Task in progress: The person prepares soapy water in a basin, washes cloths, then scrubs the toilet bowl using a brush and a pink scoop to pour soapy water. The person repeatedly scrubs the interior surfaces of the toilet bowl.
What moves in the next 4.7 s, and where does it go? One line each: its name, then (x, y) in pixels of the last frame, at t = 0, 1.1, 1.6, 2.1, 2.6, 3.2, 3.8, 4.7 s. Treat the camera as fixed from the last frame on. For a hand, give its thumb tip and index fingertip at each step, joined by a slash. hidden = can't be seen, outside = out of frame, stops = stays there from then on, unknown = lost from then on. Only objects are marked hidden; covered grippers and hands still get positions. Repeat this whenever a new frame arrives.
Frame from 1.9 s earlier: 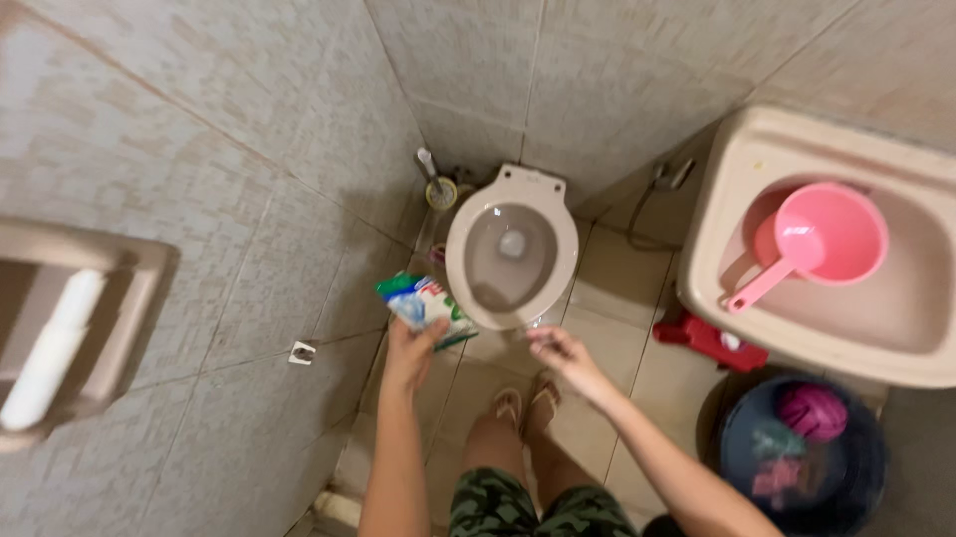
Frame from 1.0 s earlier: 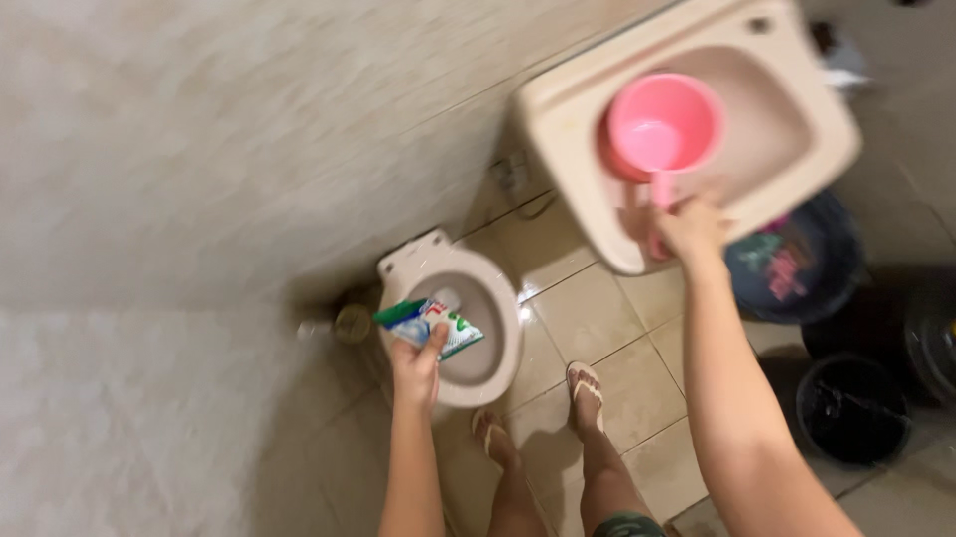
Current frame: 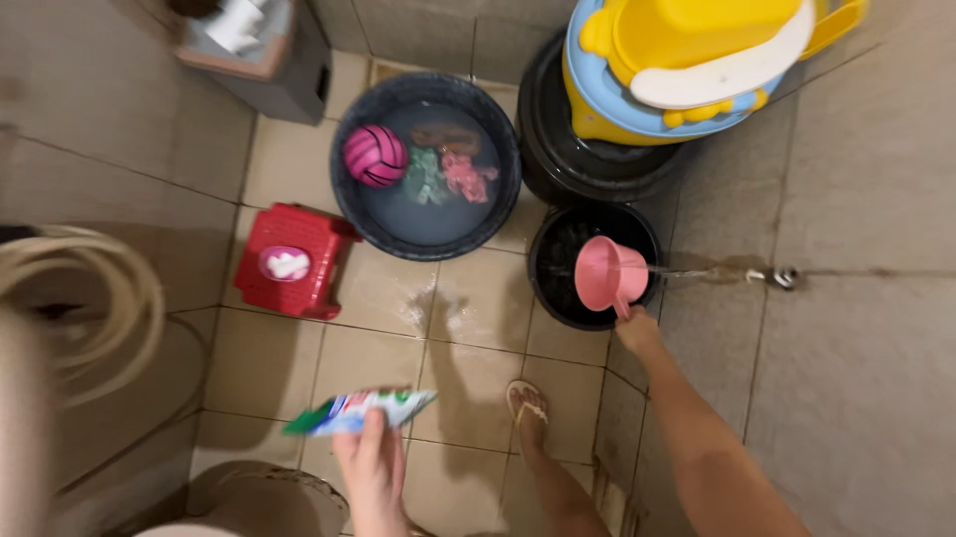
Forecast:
green and white detergent sachet: (361, 410) (536, 282) (542, 290) (542, 313) (368, 335) outside outside outside
pink water scoop: (609, 274) (576, 251) stops
metal tap handle: (784, 277) (823, 243) (808, 252) (809, 257) stops
left hand: (374, 413)/(368, 392) (555, 287)/(552, 275) (561, 296)/(561, 287) (558, 319)/(556, 307) (390, 335)/(387, 314) outside outside (298, 281)/(259, 264)
right hand: (617, 311)/(628, 306) (811, 240)/(787, 238) (823, 226)/(772, 260) (911, 241)/(851, 257) (581, 313)/(591, 304) outside outside (395, 232)/(400, 229)

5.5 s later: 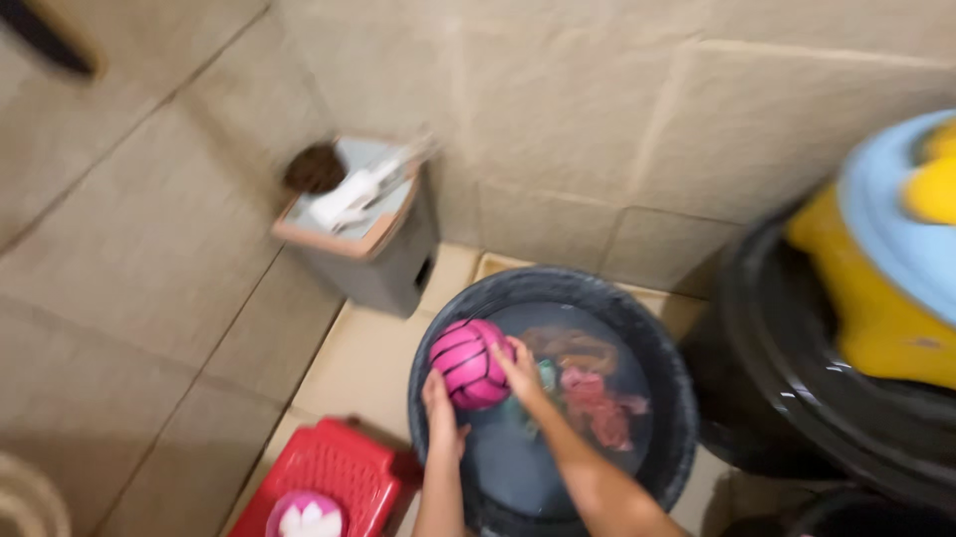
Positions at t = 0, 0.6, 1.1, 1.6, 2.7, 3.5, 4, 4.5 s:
pink ball with black stripes: (472, 364) outside outside outside hidden hidden hidden hidden
pink cloth: (597, 406) (597, 406) (597, 406) (597, 406) (578, 403) (524, 425) (563, 426) (542, 452)
green patterned cloth: (541, 391) (541, 391) (541, 391) (541, 391) (498, 391) (511, 492) (508, 417) (505, 411)
brown cloth: (571, 349) (571, 349) (571, 349) (571, 349) (571, 349) (532, 492) (568, 403) (571, 422)
left hand: (432, 378)/(431, 379) outside outside (582, 193)/(581, 171) (516, 435)/(512, 408) (511, 488)/(505, 482) (498, 415)/(490, 398) (481, 430)/(478, 422)
right hand: (494, 345)/(508, 334) outside outside outside (568, 419)/(582, 392) (533, 441)/(523, 402) (566, 455)/(573, 409) (551, 462)/(558, 449)

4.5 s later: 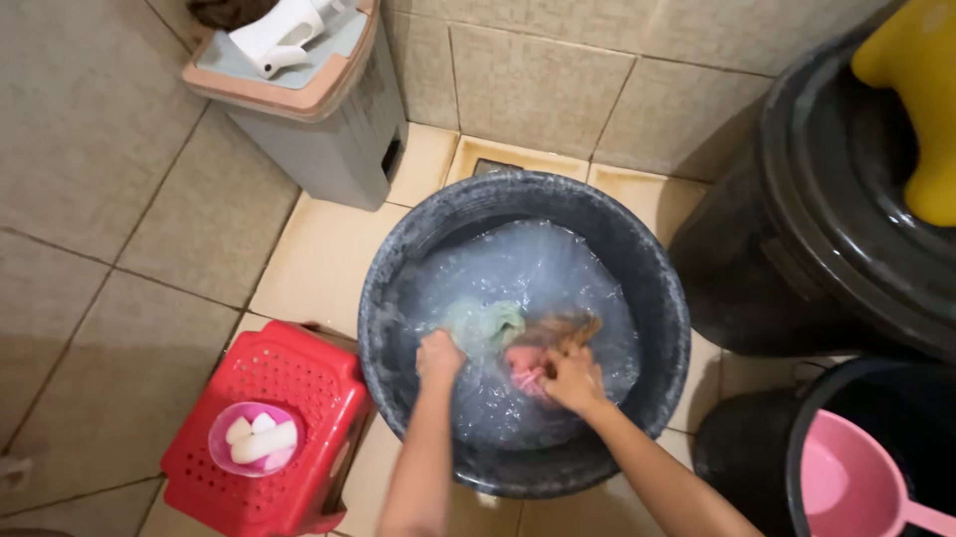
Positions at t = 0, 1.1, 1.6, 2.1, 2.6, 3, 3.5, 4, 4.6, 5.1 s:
pink cloth: (527, 367) (519, 324) (538, 316) (528, 300) (521, 311) (555, 306) (402, 327) outside hidden hidden
green patterned cloth: (482, 325) (480, 358) (517, 304) (492, 311) (495, 304) (465, 317) outside outside (470, 354) (543, 362)
brown cloth: (565, 331) (554, 311) (547, 392) (545, 403) (542, 415) (542, 415) (542, 415) (542, 415) (545, 442) (544, 324)
left hand: (456, 347)/(452, 339) (527, 427)/(529, 357) (514, 354)/(511, 299) (535, 314)/(520, 288) (502, 304)/(516, 295) (480, 334)/(476, 292) outside/(27, 465) (142, 514)/(148, 448) (503, 394)/(495, 351) (479, 320)/(504, 303)
right hand: (538, 377)/(545, 363) (543, 389)/(552, 352) (583, 290)/(561, 275) (559, 297)/(561, 277) (560, 306)/(562, 289) (601, 307)/(561, 279) (377, 342)/(377, 314) outside (543, 406)/(543, 379) (561, 287)/(543, 274)

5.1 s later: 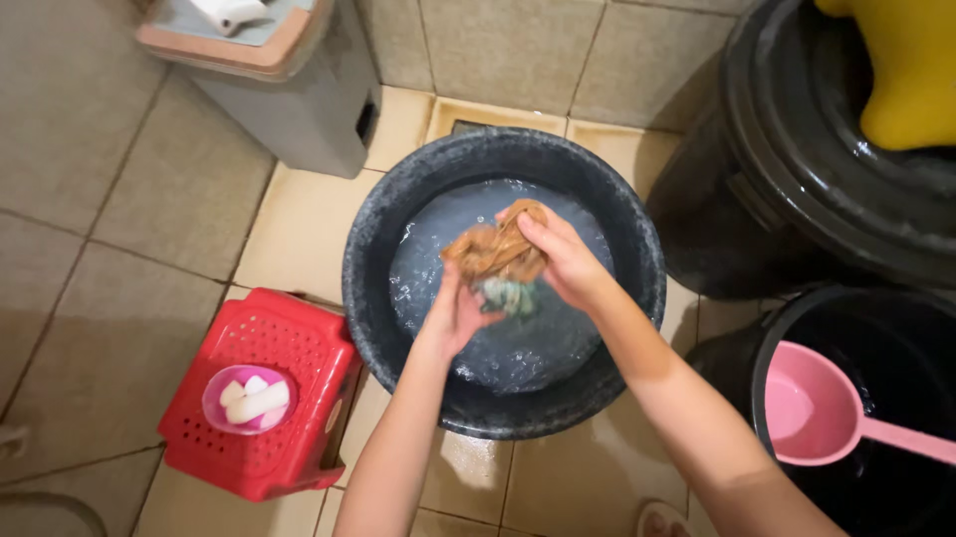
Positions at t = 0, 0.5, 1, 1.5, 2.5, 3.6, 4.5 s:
green patterned cloth: (509, 297) (483, 323) (493, 338) (569, 206) (558, 214) hidden hidden
brown cloth: (497, 249) (486, 274) (496, 301) (621, 186) (613, 187) hidden hidden
wide dark plastic basin: (505, 282) (505, 282) (505, 282) (515, 285) (526, 298) (542, 263) (542, 263)
left hand: (452, 267)/(478, 253) (480, 252)/(479, 245) (466, 274)/(471, 270) (440, 387)/(436, 384) (476, 420)/(472, 416) (461, 362)/(456, 438) unknown
right hand: (521, 225)/(507, 217) (483, 262)/(494, 254) (486, 285)/(492, 279) (636, 168)/(610, 153) (631, 163)/(583, 145) (589, 303)/(594, 316) unknown

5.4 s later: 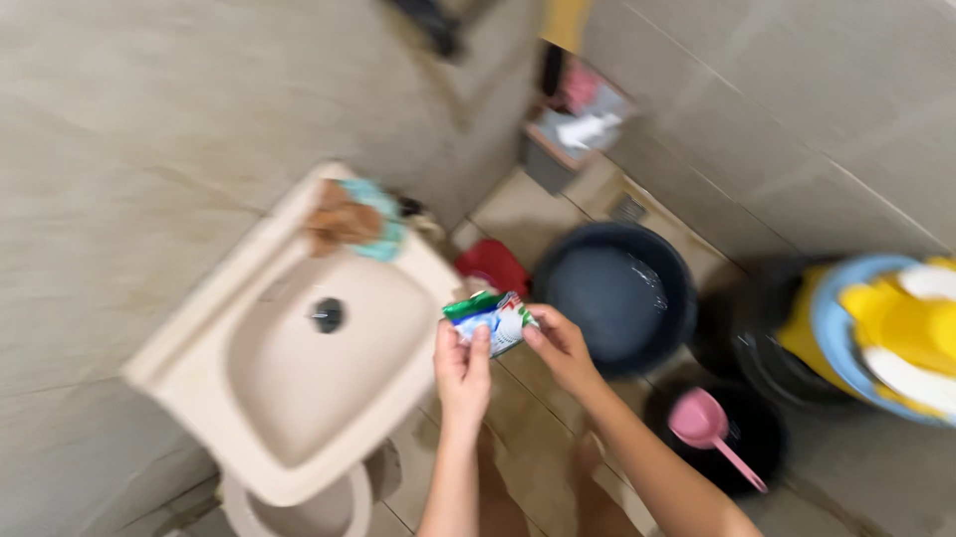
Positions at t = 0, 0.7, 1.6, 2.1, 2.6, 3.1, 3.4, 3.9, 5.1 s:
green and white detergent sachet: (487, 319) (653, 346) (645, 353) (643, 341) (649, 340) (658, 338) (658, 338) (659, 337) (666, 346)
left hand: (483, 328)/(478, 318) (660, 358)/(653, 343) (656, 357)/(647, 343) (648, 330)/(643, 327) (669, 318)/(658, 320) (672, 304)/(657, 321) (678, 325)/(673, 317) (679, 307)/(660, 315) (680, 312)/(672, 309)
right hand: (523, 333)/(518, 316) (654, 363)/(644, 360) (639, 367)/(632, 368) (635, 358)/(629, 358) (635, 356)/(626, 354) (656, 334)/(637, 332) (650, 337)/(635, 331) (653, 338)/(638, 333) (655, 330)/(642, 329)

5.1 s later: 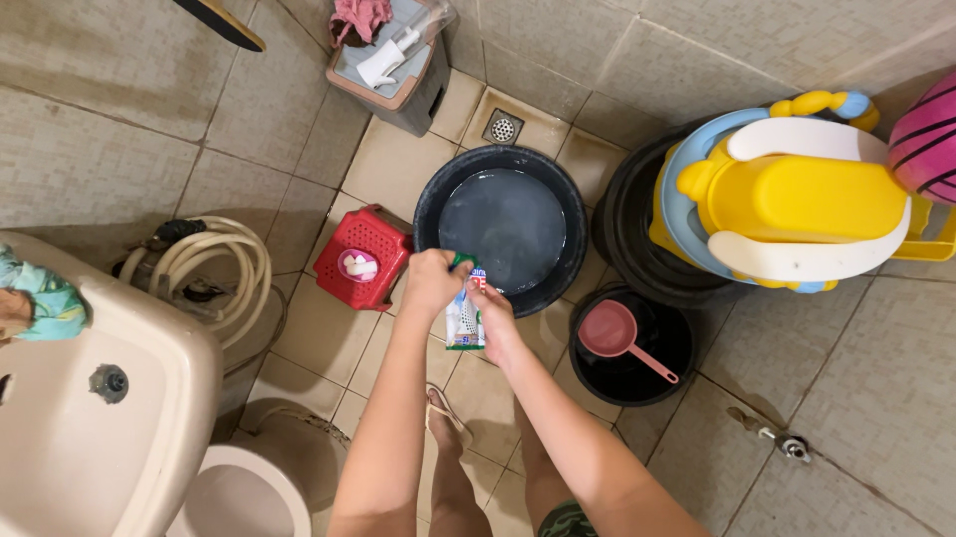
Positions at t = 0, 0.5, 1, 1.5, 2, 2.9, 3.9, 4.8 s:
green and white detergent sachet: (466, 304) (462, 306) (471, 301) (476, 278) (305, 226) hidden hidden hidden
pink water scoop: (609, 330) (609, 330) (609, 330) (609, 330) (609, 330) (609, 330) (609, 330) (617, 304)
wide dark plastic basin: (500, 231) (500, 231) (500, 231) (500, 231) (500, 231) (500, 231) (500, 231) (486, 246)
left hand: (468, 264)/(463, 262) (468, 271)/(469, 261) (477, 266)/(463, 274) (455, 264)/(452, 257) (263, 229)/(262, 209) unknown
right hand: (470, 283)/(462, 283) (474, 283)/(464, 280) (486, 279)/(474, 276) (485, 266)/(482, 265) (440, 239)/(447, 220) unknown

